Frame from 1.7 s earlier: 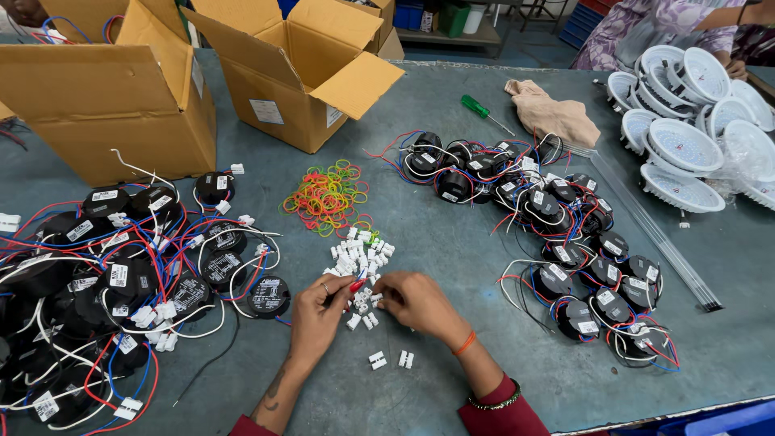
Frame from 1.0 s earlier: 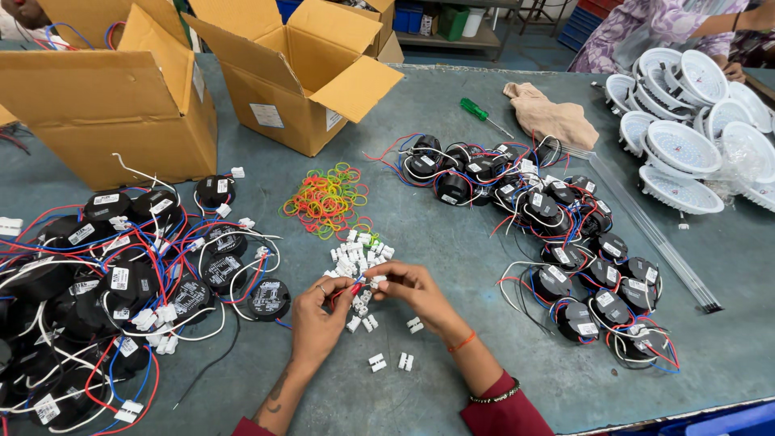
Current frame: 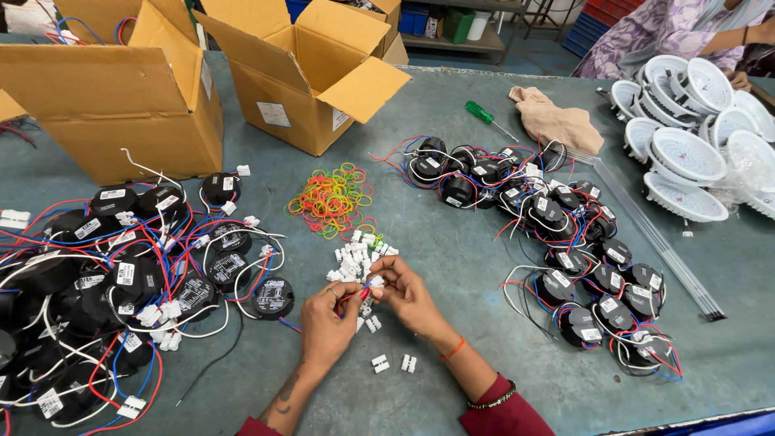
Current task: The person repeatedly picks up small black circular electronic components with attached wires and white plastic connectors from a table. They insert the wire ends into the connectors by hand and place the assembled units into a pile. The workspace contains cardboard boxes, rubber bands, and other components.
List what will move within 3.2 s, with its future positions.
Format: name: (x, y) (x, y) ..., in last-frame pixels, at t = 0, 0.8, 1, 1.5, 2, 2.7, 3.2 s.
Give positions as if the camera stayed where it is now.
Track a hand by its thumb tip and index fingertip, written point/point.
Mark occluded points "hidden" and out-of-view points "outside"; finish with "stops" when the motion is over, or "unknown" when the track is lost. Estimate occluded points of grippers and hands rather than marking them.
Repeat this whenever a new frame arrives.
white plastic connector: (375, 283) (379, 283) (379, 282) (380, 282) (380, 282) (379, 279) (389, 274)
left hand: (359, 294)/(360, 288) (350, 290)/(356, 280) (349, 290)/(354, 279) (353, 291)/(357, 282) (359, 292)/(363, 284) (308, 307)/(302, 283) (284, 330)/(304, 304)
right hand: (375, 292)/(373, 270) (380, 282)/(372, 279) (381, 282)/(372, 279) (378, 287)/(371, 282) (377, 285)/(371, 281) (388, 276)/(375, 273) (394, 271)/(383, 269)

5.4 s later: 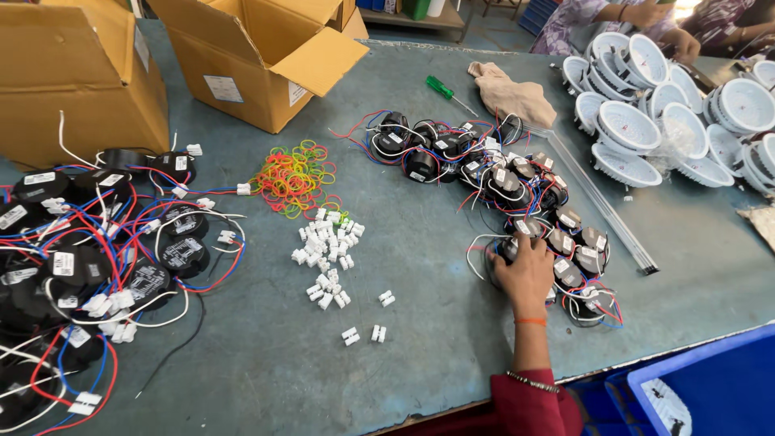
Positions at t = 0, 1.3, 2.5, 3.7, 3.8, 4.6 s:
black round component with wires: (512, 251) (322, 249) (249, 294) stops
white plastic connector: hidden hidden hidden (361, 262) (356, 262) (352, 274)
right hand: (491, 255)/(518, 235) (361, 257)/(349, 246) (349, 277)/(347, 274) (358, 269)/(352, 256) (357, 268)/(347, 255) (347, 282)/(347, 272)

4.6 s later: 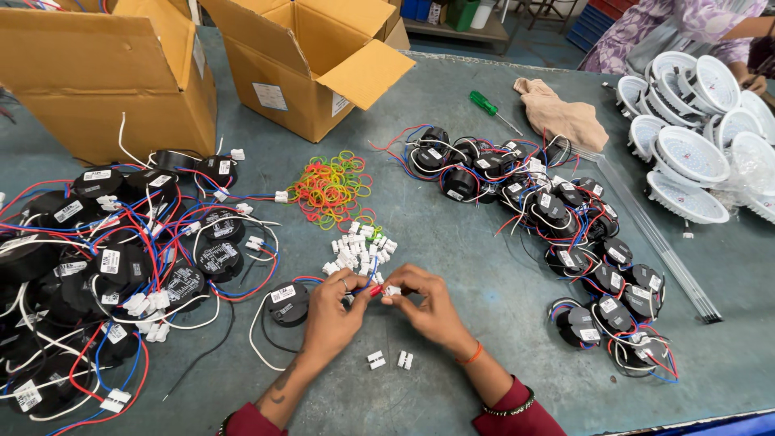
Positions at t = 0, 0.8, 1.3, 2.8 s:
left hand: (371, 289)/(370, 284) (360, 281)/(367, 266) (359, 280)/(365, 269) (302, 307)/(307, 259)
right hand: (386, 299)/(387, 289) (396, 284)/(387, 276) (393, 287)/(386, 280) (398, 285)/(390, 267)

